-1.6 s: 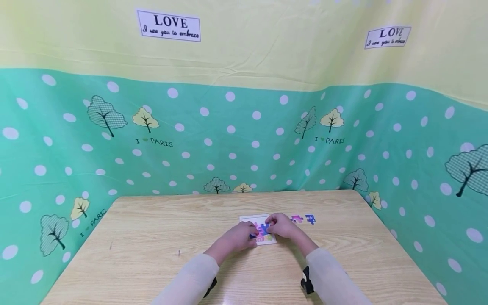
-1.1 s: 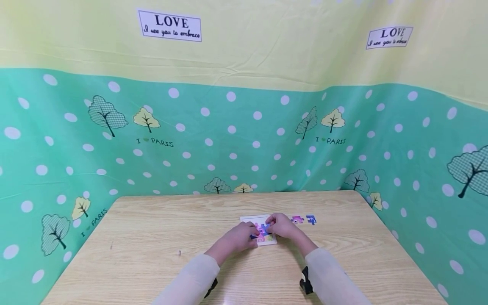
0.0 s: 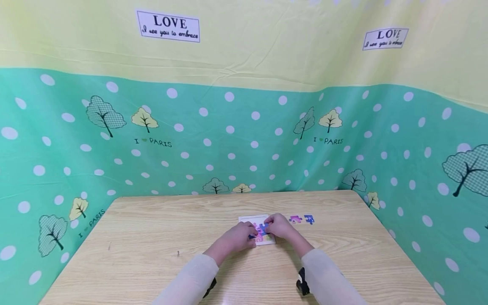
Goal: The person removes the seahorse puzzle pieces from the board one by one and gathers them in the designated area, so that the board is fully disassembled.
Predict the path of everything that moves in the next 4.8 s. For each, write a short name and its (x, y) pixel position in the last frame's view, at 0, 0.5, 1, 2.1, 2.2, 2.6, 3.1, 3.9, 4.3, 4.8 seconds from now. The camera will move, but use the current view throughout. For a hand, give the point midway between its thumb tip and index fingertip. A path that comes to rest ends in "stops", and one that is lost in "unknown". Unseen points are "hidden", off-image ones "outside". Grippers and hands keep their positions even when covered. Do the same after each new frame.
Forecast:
blue and purple puzzle piece: (262, 229) (262, 229) (263, 228) (263, 228) (262, 228) (263, 227) (266, 226) (271, 225) (273, 224) (276, 223)
right hand: (262, 229) (262, 229) (263, 229) (263, 228) (263, 228) (263, 228) (264, 227) (271, 226) (273, 225) (276, 225)

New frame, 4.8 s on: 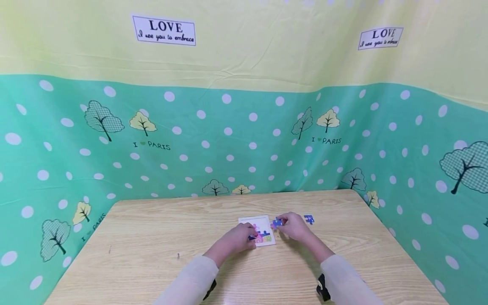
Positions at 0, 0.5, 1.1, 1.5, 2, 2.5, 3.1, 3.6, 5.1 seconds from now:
blue and purple puzzle piece: (276, 224) (279, 224) (283, 224) (286, 225) (290, 225) (295, 225) (301, 227) (307, 228) (315, 232)
right hand: (275, 226) (279, 226) (283, 226) (286, 227) (289, 226) (294, 226) (301, 228) (306, 229) (316, 234)

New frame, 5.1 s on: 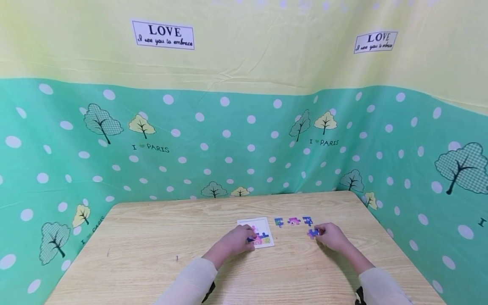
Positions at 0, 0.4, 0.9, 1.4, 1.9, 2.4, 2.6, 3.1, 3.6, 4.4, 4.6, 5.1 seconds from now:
left hand: (253, 246) (253, 246) (253, 246) (253, 245) (252, 246) (247, 245) (245, 244) stops
right hand: (314, 235) (314, 234) (312, 234) (312, 234) (308, 232) (298, 229) (293, 228) (279, 229) (271, 229) (259, 231) (257, 231) (253, 232)

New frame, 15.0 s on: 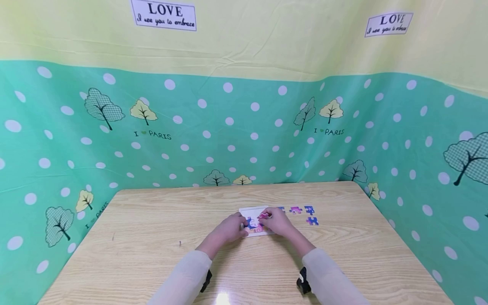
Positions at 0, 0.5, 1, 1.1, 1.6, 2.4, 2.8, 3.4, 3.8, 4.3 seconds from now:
pink and white puzzle piece: (263, 216) (267, 212) (272, 210) (273, 210) (279, 212) (287, 214) (291, 217) (295, 218) (298, 219) (300, 218)
right hand: (257, 221) (262, 220) (267, 214) (269, 213) (275, 216) (284, 223) (289, 225) (294, 226) (295, 224) (298, 219)

